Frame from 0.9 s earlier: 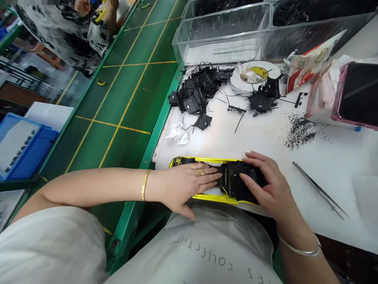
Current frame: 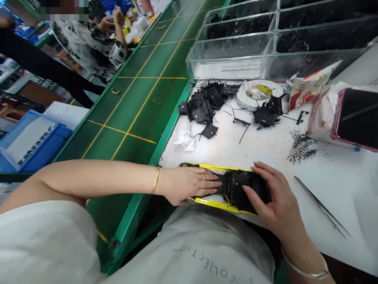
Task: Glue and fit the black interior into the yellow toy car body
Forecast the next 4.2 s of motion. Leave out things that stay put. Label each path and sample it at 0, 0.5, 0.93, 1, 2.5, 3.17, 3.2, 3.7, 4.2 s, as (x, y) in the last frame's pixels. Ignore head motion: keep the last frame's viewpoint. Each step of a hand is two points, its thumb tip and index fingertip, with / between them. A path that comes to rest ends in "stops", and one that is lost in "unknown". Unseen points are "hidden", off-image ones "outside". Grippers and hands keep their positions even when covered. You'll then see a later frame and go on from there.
yellow toy car body with black interior: (223, 189) (227, 187) (227, 185) (226, 186) (279, 204) (283, 217) (281, 216) (197, 184) (201, 175)
left hand: (188, 203)/(217, 192) (190, 197)/(217, 192) (196, 194)/(216, 192) (196, 196)/(216, 193) (239, 213)/(238, 195) (236, 216)/(235, 193) (234, 214)/(235, 192) (193, 175)/(201, 168) (196, 172)/(191, 173)
right hand: (246, 187)/(250, 171) (225, 199)/(216, 184) (224, 198)/(216, 185) (224, 198)/(216, 185) (248, 210)/(252, 204) (256, 220)/(258, 216) (260, 222)/(267, 218) (211, 196)/(209, 166) (214, 189)/(216, 164)

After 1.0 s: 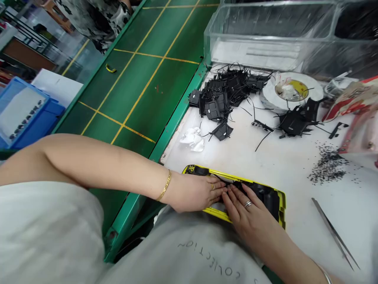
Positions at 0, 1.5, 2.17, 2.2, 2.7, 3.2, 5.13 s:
yellow toy car body with black interior: (234, 198) (304, 244) (309, 262) (308, 263) (203, 193) (208, 185) (206, 182)
left hand: (199, 203)/(221, 202) (254, 245)/(254, 223) (250, 251)/(252, 221) (248, 248)/(252, 222) (199, 181)/(209, 175) (205, 185)/(198, 181) unknown
right hand: (232, 212)/(223, 194) (258, 234)/(265, 229) (266, 246)/(271, 245) (272, 251)/(284, 253) (217, 207)/(221, 179) (220, 199)/(227, 174) (226, 198)/(227, 173)

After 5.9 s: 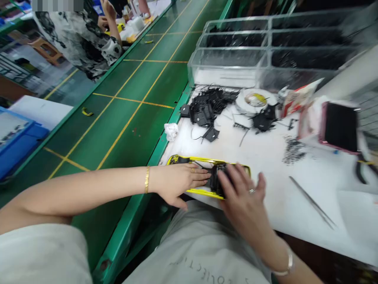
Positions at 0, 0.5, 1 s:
yellow toy car body with black interior: (209, 177) (238, 164) (282, 173)
left hand: (188, 211)/(209, 184) (171, 131)/(176, 143) (249, 195)/(238, 186)
right hand: (220, 192)/(215, 173) (261, 198)/(260, 178) (278, 207)/(301, 198)

